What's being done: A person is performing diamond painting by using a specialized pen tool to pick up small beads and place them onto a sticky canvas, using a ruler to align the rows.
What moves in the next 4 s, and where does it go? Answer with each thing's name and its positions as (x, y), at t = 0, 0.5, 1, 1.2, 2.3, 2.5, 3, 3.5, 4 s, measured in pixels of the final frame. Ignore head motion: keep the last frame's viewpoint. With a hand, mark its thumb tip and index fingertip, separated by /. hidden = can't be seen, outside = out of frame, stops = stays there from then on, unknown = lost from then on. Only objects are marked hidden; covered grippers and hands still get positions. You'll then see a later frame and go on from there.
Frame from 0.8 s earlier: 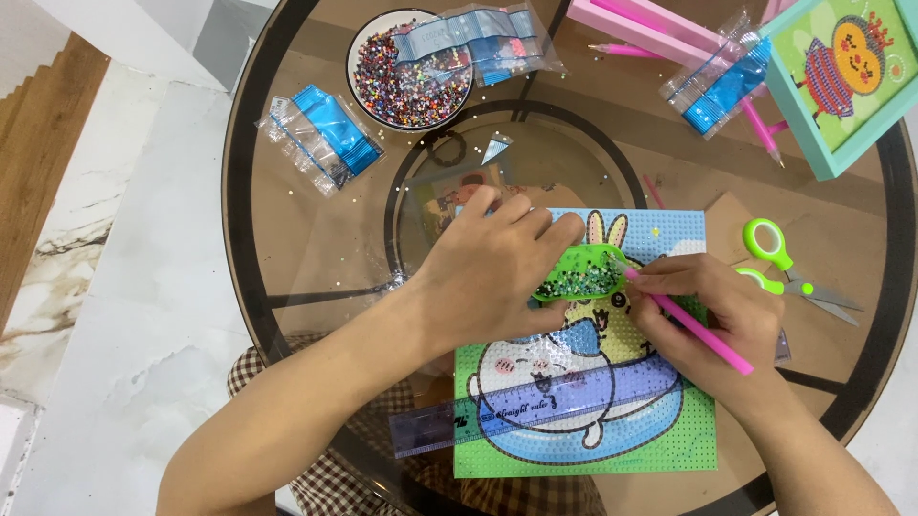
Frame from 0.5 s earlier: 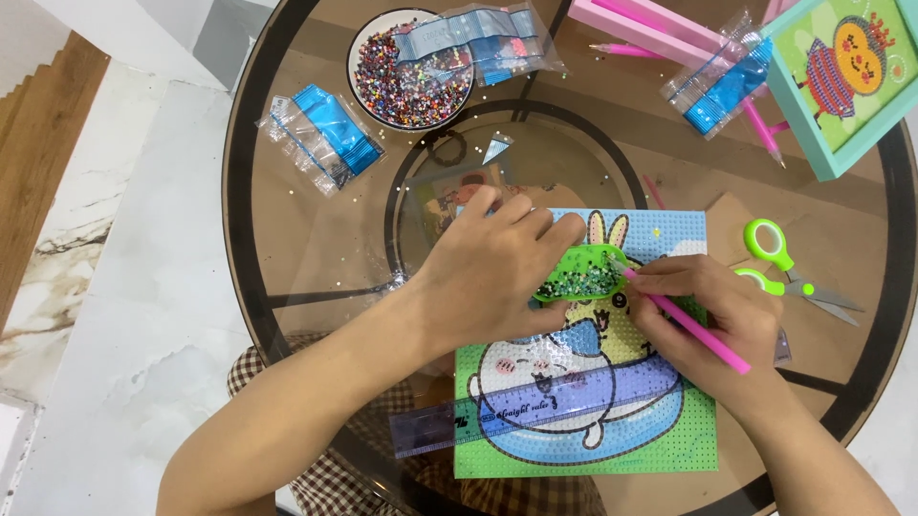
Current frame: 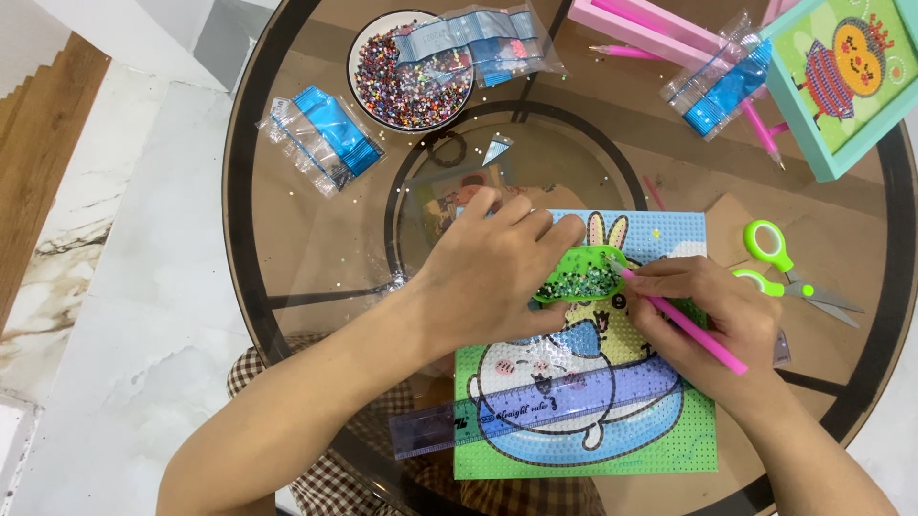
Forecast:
pink diamond painting pen: (681, 318) (679, 313) (650, 318) (654, 323) (660, 369) (655, 367) (644, 368) (802, 361) (811, 321)
green bead tray: (577, 274) (576, 275) (574, 275) (579, 276) (582, 258) stops
left hand: (568, 306)/(572, 232) (571, 306)/(571, 232) (575, 309)/(565, 233) (574, 303)/(570, 235) (579, 292)/(570, 219) (579, 287)/(573, 219) (577, 286)/(572, 215) (571, 276)/(558, 223) (493, 323)/(443, 331)
right hand: (625, 295)/(634, 291) (628, 289)/(628, 278) (627, 306)/(603, 286) (631, 305)/(607, 296) (615, 364)/(593, 361) (607, 364)/(591, 360) (594, 363)/(582, 361) (765, 341)/(735, 333) (733, 335)/(755, 318)

